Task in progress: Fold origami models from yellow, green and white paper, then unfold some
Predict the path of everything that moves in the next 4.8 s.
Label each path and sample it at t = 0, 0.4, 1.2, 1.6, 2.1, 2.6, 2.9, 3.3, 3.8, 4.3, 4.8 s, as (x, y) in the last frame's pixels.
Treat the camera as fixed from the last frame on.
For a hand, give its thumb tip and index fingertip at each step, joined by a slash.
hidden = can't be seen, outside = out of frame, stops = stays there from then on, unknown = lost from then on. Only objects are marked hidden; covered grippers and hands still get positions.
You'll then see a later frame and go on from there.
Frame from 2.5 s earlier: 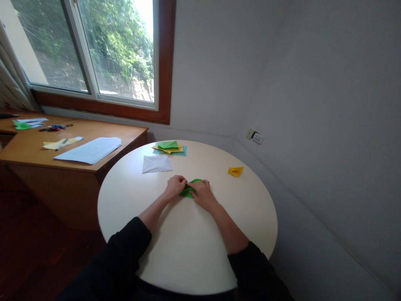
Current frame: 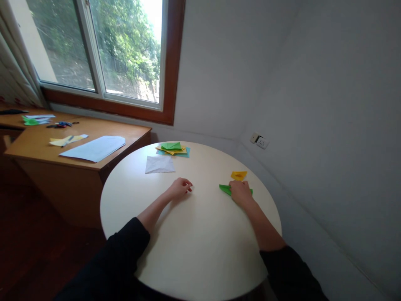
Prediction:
green paper airplane: (234, 191) (243, 194) (249, 196) stops
white origami paper: (160, 165) (160, 165) (160, 165) (165, 168) (194, 192) (192, 191) (194, 188) (194, 185) (195, 183) (195, 183) (197, 177)
left hand: (190, 186)/(192, 187) (188, 186)/(189, 188) (176, 176)/(178, 173) (178, 181)/(172, 173) (185, 186)/(185, 180) (181, 185)/(178, 176) (181, 184)/(181, 175) (182, 177)/(180, 177) (181, 174)/(178, 174) (179, 173)/(175, 173) (187, 179)/(188, 179)
right hand: (231, 187)/(229, 189) (243, 191)/(240, 192) (235, 186)/(231, 179) (205, 186)/(203, 178) (209, 184)/(210, 179) (203, 191)/(205, 189) (207, 185)/(209, 185) (209, 184)/(208, 183) (210, 183)/(210, 182) stops

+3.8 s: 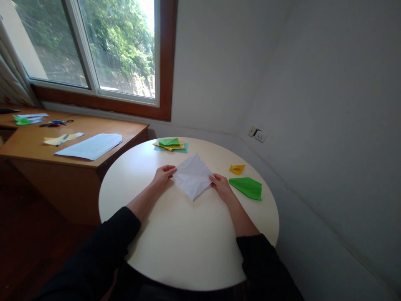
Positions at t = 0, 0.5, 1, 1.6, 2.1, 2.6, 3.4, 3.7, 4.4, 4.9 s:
left hand: (178, 169)/(175, 169) (176, 167)/(173, 167) (185, 173)/(186, 173) (183, 178)/(183, 178) (180, 182)/(182, 177) (182, 183)/(183, 182) (180, 181)/(179, 183) (180, 182)/(181, 184) (184, 187)/(186, 186) (184, 188)/(188, 182)
right hand: (208, 176)/(208, 176) (209, 176)/(209, 175) (209, 175)/(210, 174) (202, 178)/(203, 176) (200, 182)/(200, 179) (199, 184)/(199, 184) (195, 185)/(194, 185) (197, 182)/(195, 180) (197, 181)/(195, 180) (194, 184)/(189, 182)

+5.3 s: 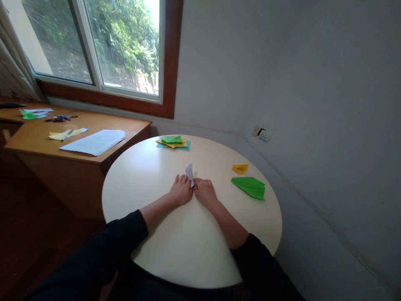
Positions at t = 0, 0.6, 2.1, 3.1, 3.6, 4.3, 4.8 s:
left hand: (192, 188)/(192, 181) (195, 191)/(193, 180) (197, 193)/(194, 183) (197, 188)/(194, 182) (193, 186)/(193, 185) (192, 187)/(195, 190) (198, 179)/(191, 185)
right hand: (196, 185)/(192, 185) (196, 188)/(193, 177) (198, 177)/(204, 164) (200, 187)/(194, 184) (201, 178)/(194, 186) (194, 178)/(199, 191) (199, 178)/(199, 189)

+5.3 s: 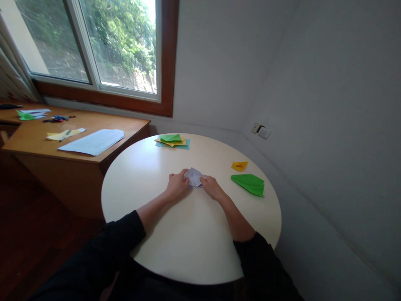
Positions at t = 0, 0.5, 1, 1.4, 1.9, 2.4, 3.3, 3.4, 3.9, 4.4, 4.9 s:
white origami paper: (194, 177) (196, 180) (195, 182) (194, 183) (195, 182) (195, 183) (195, 182) (194, 181) (195, 178) (197, 180) (195, 186)
left hand: (186, 178)/(189, 172) (185, 181)/(190, 176) (185, 184)/(190, 180) (186, 184)/(192, 181) (191, 188)/(192, 183) (190, 184)/(191, 180) (187, 182)/(191, 176) (188, 180)/(191, 175) (190, 174)/(189, 173) (194, 175)/(192, 178) (191, 172)/(185, 181)
right hand: (201, 178)/(198, 184) (205, 181)/(199, 170) (203, 184)/(196, 181) (203, 185)/(195, 181) (204, 186)/(195, 182) (198, 183)/(196, 184) (197, 183)/(196, 176) (197, 181)/(196, 175) (199, 176)/(201, 171) (204, 172)/(204, 169) (200, 176)/(200, 171)

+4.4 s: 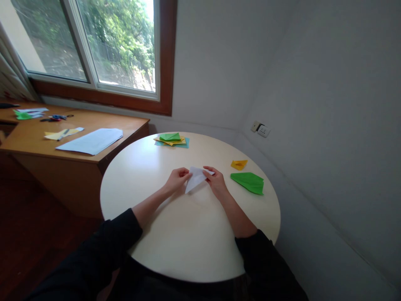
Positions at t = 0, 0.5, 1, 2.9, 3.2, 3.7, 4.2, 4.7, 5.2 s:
white origami paper: (196, 178) (194, 185) (199, 180) (185, 162) (187, 163) (194, 174) stops
left hand: (193, 174)/(191, 177) (190, 171)/(184, 179) (192, 172)/(185, 180) (182, 167)/(180, 169) (184, 167)/(181, 169) (187, 168)/(182, 175) stops
right hand: (203, 171)/(203, 167) (199, 174)/(199, 169) (214, 164)/(209, 165) (213, 165)/(207, 167) (212, 165)/(207, 167) (206, 167)/(202, 169) (200, 174)/(199, 172) stops

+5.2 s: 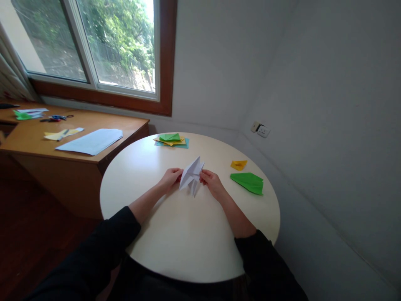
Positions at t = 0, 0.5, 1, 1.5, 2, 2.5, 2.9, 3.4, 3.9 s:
left hand: (187, 170)/(184, 176) (186, 171)/(182, 177) (184, 168)/(182, 174) (184, 168)/(182, 174) (186, 168)/(185, 174) (188, 171)/(186, 173) (189, 173)/(187, 175) (190, 173)/(188, 176) (188, 169)/(185, 167)
right hand: (200, 173)/(198, 173) (200, 174)/(198, 174) (202, 170)/(198, 173) (197, 175)/(194, 172) (196, 176)/(195, 173) (197, 177)/(195, 173) (196, 177)/(193, 175) (196, 176)/(195, 177) (196, 178)/(197, 183)

